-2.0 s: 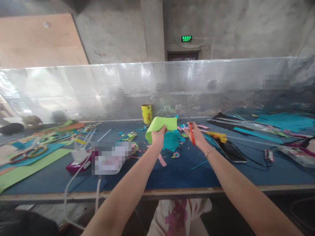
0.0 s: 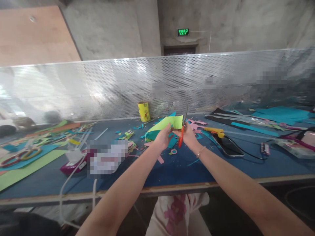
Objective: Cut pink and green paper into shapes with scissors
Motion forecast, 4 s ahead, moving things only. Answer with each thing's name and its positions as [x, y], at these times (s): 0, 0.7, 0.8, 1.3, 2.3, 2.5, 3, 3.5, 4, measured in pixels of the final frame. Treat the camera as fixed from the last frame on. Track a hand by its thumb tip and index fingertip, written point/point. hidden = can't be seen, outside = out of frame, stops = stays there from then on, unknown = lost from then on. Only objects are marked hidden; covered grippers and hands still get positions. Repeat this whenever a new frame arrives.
scissors with red and yellow handles: [184, 127] [188, 125] [184, 127] [177, 132] [175, 134] [175, 134] [175, 133] [174, 134] [177, 134]
light green paper sheet: [165, 125] [160, 120] [158, 121] [153, 117] [159, 119] [159, 119] [161, 118] [159, 119] [154, 119]
left hand: [170, 123]/[174, 124] [163, 120]/[164, 122] [163, 121]/[162, 122] [155, 118]/[154, 117] [163, 121]/[161, 121] [164, 122]/[162, 121] [165, 122]/[165, 121] [168, 121]/[166, 123] [163, 120]/[163, 122]
right hand: [173, 132]/[179, 124] [178, 128]/[185, 122] [177, 130]/[183, 124] [170, 135]/[174, 132] [168, 135]/[171, 136] [168, 135]/[171, 136] [170, 133]/[172, 136] [167, 137]/[171, 137] [171, 132]/[173, 138]

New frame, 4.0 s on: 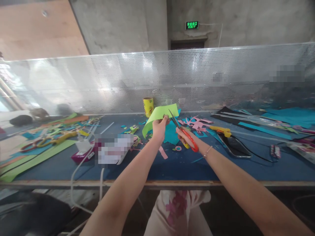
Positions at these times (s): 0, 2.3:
left hand: [168, 116]/[168, 119] [175, 122]/[171, 123]

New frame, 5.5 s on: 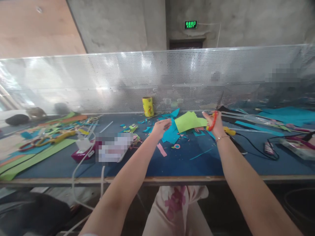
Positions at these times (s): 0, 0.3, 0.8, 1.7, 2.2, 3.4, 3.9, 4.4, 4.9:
scissors with red and yellow handles: [212, 119] [188, 123] [190, 121] [193, 118] [189, 120] [189, 122] [189, 125] [184, 129] [182, 130]
left hand: [171, 120]/[171, 120] [174, 120]/[175, 120] [172, 119]/[174, 119] [180, 126]/[179, 125] [180, 127]/[181, 126] [179, 125]/[177, 127] [172, 121]/[172, 122] [173, 121]/[171, 120] [171, 118]/[170, 118]

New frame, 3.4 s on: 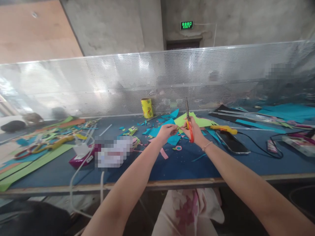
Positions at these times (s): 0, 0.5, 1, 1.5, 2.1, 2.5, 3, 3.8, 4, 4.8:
scissors with red and yellow handles: [189, 123] [189, 126] [185, 130] [183, 131] [183, 131] [183, 130] [187, 126] [187, 125] [188, 125] [184, 131]
small green paper piece: [178, 128] [171, 121] [174, 121] [171, 119] [172, 119] [174, 121] [178, 122] [179, 128] [176, 125] [172, 120]
left hand: [179, 126]/[178, 128] [172, 122]/[171, 123] [173, 122]/[171, 121] [171, 119]/[170, 119] [173, 120]/[171, 120] [174, 121]/[172, 122] [177, 124]/[175, 124] [182, 127]/[180, 128] [179, 125]/[177, 126] [172, 122]/[170, 120]
right hand: [181, 128]/[184, 121] [187, 127]/[186, 121] [178, 130]/[179, 128] [176, 131]/[178, 131] [176, 131]/[178, 132] [176, 130]/[178, 130] [180, 126]/[182, 123] [180, 128]/[182, 122] [181, 126]/[184, 122] [176, 133]/[179, 132]

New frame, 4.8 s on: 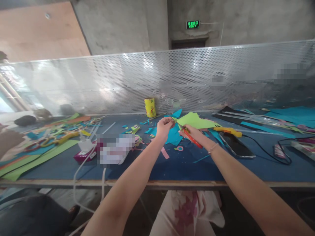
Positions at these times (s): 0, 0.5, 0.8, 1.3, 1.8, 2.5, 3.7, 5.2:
scissors with red and yellow handles: [186, 132] [186, 133] [187, 132] [187, 132] [187, 132] [187, 131] [192, 129] [186, 132]
right hand: [179, 133]/[182, 132] [179, 134]/[183, 134] [179, 134]/[183, 134] [179, 134]/[182, 134] [179, 134]/[183, 135] [181, 134]/[183, 131] [190, 130]/[188, 125] [179, 131]/[183, 135]

